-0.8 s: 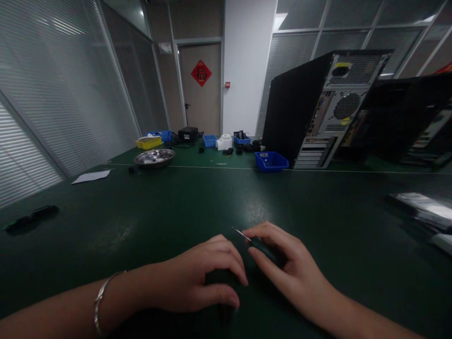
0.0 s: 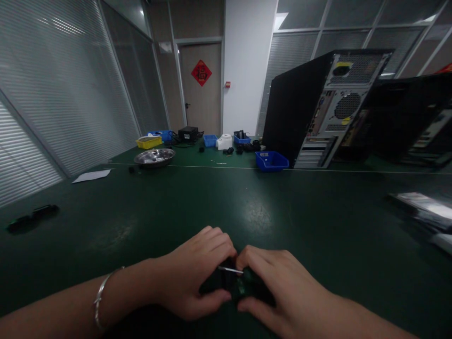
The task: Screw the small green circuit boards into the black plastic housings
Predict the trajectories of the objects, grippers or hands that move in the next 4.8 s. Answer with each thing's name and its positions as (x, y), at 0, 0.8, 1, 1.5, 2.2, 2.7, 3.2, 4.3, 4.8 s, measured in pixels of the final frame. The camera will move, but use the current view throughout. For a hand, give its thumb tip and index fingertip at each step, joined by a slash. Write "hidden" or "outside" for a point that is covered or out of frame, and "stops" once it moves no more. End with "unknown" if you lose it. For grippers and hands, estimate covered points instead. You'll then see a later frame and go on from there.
green-handled screwdriver: (254, 279) (255, 268) (255, 270) (255, 265) (267, 247) (265, 255) (263, 266) (262, 264) (261, 250)
black plastic housing: (228, 279) (230, 255) (229, 255) (231, 251) (232, 240) (236, 260) (237, 257) (183, 190) (226, 236)
small green circuit board: (241, 287) (242, 278) (242, 278) (243, 280) (246, 252) (243, 260) (242, 265) hidden (223, 234)
left hand: (228, 304)/(235, 274) (230, 275)/(243, 249) (231, 276)/(244, 249) (234, 273)/(244, 244) (235, 263)/(240, 230) (245, 293)/(246, 254) (247, 280)/(248, 251) (183, 189)/(191, 186) (226, 239)/(234, 235)
right hand: (246, 306)/(242, 287) (250, 296)/(240, 270) (250, 296)/(240, 272) (247, 303)/(243, 271) (249, 264)/(248, 251) (246, 270)/(249, 260) (247, 279)/(246, 269) (251, 265)/(244, 266) (252, 252)/(236, 238)

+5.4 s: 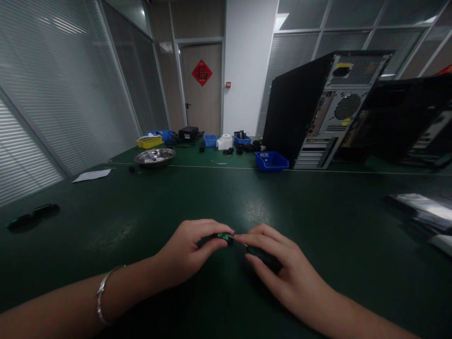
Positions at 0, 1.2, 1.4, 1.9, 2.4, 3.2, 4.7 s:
green-handled screwdriver: (258, 253) (259, 255) (261, 252) (257, 259) (255, 262) (260, 254) (261, 248)
black plastic housing: (225, 238) (226, 238) (225, 232) (224, 233) (226, 229) (224, 237) (233, 276)
left hand: (227, 242)/(238, 236) (227, 240)/(238, 234) (226, 239)/(237, 231) (230, 244)/(233, 229) (228, 241)/(234, 217) (227, 244)/(240, 238) (231, 281)/(249, 290)
right hand: (251, 256)/(232, 240) (250, 257)/(233, 241) (251, 255)/(236, 237) (248, 264)/(235, 235) (249, 271)/(232, 242) (253, 259)/(234, 245) (252, 249)/(238, 233)

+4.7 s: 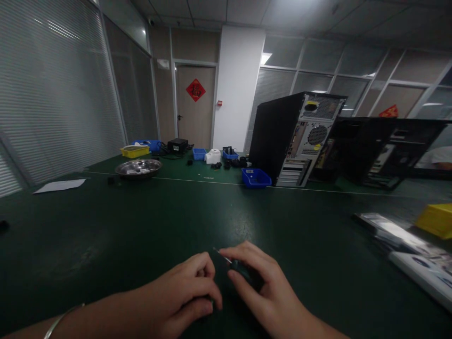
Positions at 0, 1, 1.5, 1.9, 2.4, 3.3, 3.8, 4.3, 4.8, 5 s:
green-handled screwdriver: (241, 269) (241, 288) (243, 292) (255, 272) (249, 279) (245, 292) (246, 289) (240, 265) (238, 272) (238, 274)
black plastic housing: (210, 303) (207, 288) (211, 273) (215, 280) (214, 284) (194, 227) (154, 197) (199, 230) (207, 257) (205, 254)
small green circuit board: hidden hidden (224, 303) (224, 273) (220, 283) hidden hidden (196, 231) (204, 255) (203, 253)
left hand: (208, 309)/(227, 318) (210, 316)/(214, 285) (210, 296)/(216, 265) (218, 316)/(221, 268) (221, 321)/(222, 275) (194, 227)/(199, 225) (156, 195)/(161, 196) (196, 231)/(206, 229) (207, 261)/(217, 254) (206, 259)/(216, 252)
right hand: (232, 271)/(219, 253) (237, 302)/(226, 293) (232, 321)/(226, 300) (227, 282)/(235, 276) (224, 292)/(226, 281) (235, 290)/(231, 291) (234, 292)/(224, 290) (230, 274)/(224, 261) (228, 275)/(212, 258) (229, 275)/(212, 258)

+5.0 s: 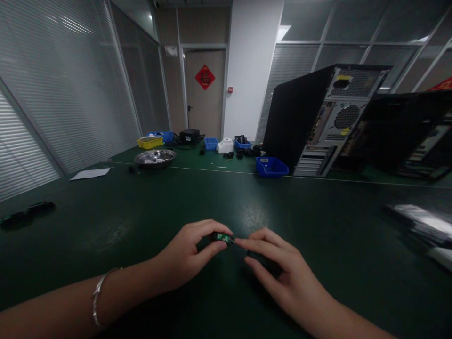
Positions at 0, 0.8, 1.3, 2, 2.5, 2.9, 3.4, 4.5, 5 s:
green-handled screwdriver: (258, 259) (258, 259) (259, 262) (260, 262) (258, 268) (257, 269) (257, 270) (259, 255) (261, 259)
left hand: (225, 243)/(235, 237) (227, 248)/(236, 243) (226, 242)/(236, 239) (228, 245)/(238, 238) (227, 248)/(224, 226) (229, 246)/(234, 235) (230, 234)/(230, 232) (222, 244)/(235, 240) (227, 246)/(240, 246)
right hand: (249, 259)/(232, 243) (250, 261)/(232, 244) (250, 264)/(231, 244) (251, 264)/(234, 244) (248, 276)/(230, 246) (248, 279)/(226, 248) (248, 278)/(227, 242) (253, 260)/(237, 246) (251, 260)/(236, 247)

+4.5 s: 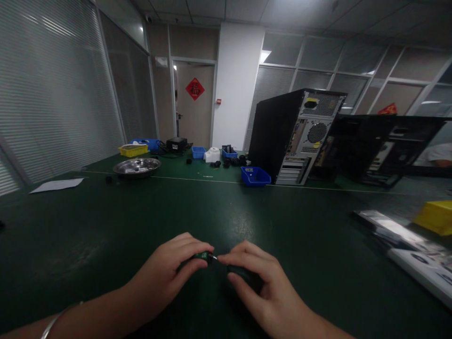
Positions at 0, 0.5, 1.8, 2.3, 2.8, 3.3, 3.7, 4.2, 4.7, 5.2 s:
green-handled screwdriver: (238, 270) (239, 274) (240, 267) (241, 286) (239, 300) (246, 271) (244, 275) (242, 278) (240, 290) (245, 281)
black plastic housing: (205, 256) (208, 262) (212, 309) (208, 301) (210, 270) (216, 277) (216, 283) (216, 283) (215, 275) (153, 199)
small green circuit board: (203, 255) (204, 260) (217, 312) (226, 309) (226, 312) (226, 275) (223, 279) (220, 283) hidden hidden
left hand: (202, 261)/(216, 255) (207, 263)/(220, 262) (209, 325)/(243, 304) outside/(216, 299) (208, 287)/(219, 261) (217, 302)/(223, 263) (221, 317)/(224, 271) (222, 319)/(220, 275) (223, 282)/(226, 265) (152, 201)/(159, 194)
right hand: (232, 276)/(216, 262) (229, 276)/(215, 263) (232, 269)/(219, 258) (245, 305)/(219, 289) (229, 330)/(216, 312) (222, 286)/(223, 270) (219, 294)/(221, 278) (218, 293)/(218, 280) (218, 302)/(215, 279) (227, 287)/(219, 278)

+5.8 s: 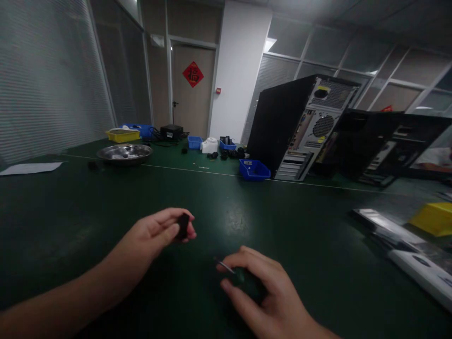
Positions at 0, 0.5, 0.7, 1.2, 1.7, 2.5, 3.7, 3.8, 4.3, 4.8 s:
green-handled screwdriver: (244, 281) (240, 269) (240, 282) (235, 287) (234, 287) (244, 270) (237, 275) (238, 275) (240, 283) (248, 261)
black plastic housing: (183, 226) (196, 259) (199, 264) (199, 262) (200, 263) (188, 238) (199, 252) (198, 255) (199, 259) (198, 274)
small green circuit board: hidden hidden hidden (196, 262) (199, 264) hidden (198, 253) (197, 256) (197, 258) (202, 279)
left hand: (185, 222)/(194, 217) (198, 261)/(218, 247) (201, 268)/(210, 261) (203, 275)/(212, 255) (202, 260)/(211, 256) (195, 234)/(188, 231) (202, 261)/(216, 249) (203, 267)/(218, 250) (204, 264)/(213, 255) (207, 316)/(214, 321)
right hand: (226, 283)/(219, 277) (235, 279)/(218, 249) (235, 285)/(211, 257) (233, 290)/(206, 259) (230, 290)/(204, 260) (236, 275)/(217, 245) (229, 276)/(205, 253) (229, 276)/(205, 253) (230, 283)/(206, 258) (237, 260)/(221, 238)

